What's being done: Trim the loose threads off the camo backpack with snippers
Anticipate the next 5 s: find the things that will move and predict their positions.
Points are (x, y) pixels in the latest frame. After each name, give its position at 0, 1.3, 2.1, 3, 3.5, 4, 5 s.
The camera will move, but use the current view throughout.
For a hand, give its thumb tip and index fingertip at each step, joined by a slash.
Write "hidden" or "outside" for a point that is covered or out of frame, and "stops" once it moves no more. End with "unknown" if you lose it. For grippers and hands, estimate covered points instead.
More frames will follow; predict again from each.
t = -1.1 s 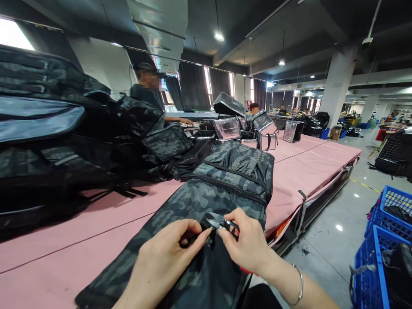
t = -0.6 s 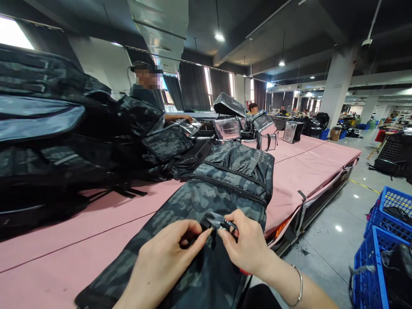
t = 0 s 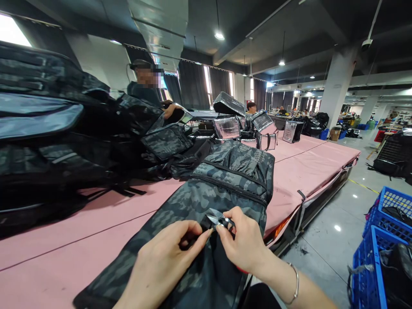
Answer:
small black thread snippers: (221, 221) (232, 223) (229, 223) (234, 219) (237, 216) (237, 214) (240, 212)
left hand: (209, 232)/(198, 236) (210, 232)/(199, 238) (209, 235)/(198, 240) (209, 235)/(207, 226) (189, 237)/(189, 239) (202, 233)/(206, 225) (212, 221)/(211, 224)
right hand: (221, 227)/(222, 221) (233, 226)/(230, 220) (227, 229)/(227, 221) (233, 224)/(231, 222) (234, 224)/(235, 216) (235, 219)/(236, 213) (237, 218)/(239, 211)

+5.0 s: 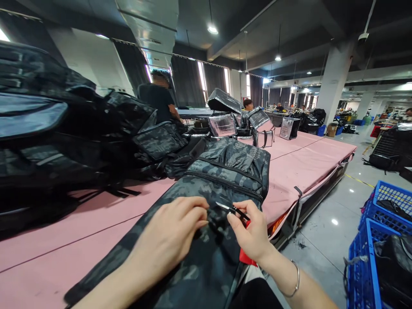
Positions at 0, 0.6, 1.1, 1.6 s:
small black thread snippers: (234, 209) (220, 228) (214, 227) (214, 229)
left hand: (204, 219)/(204, 223) (192, 219)/(189, 228) (137, 209)/(146, 240) (143, 214)/(152, 245)
right hand: (231, 216)/(233, 209) (212, 234)/(211, 228) (214, 232)/(211, 228) (210, 234)/(209, 233)

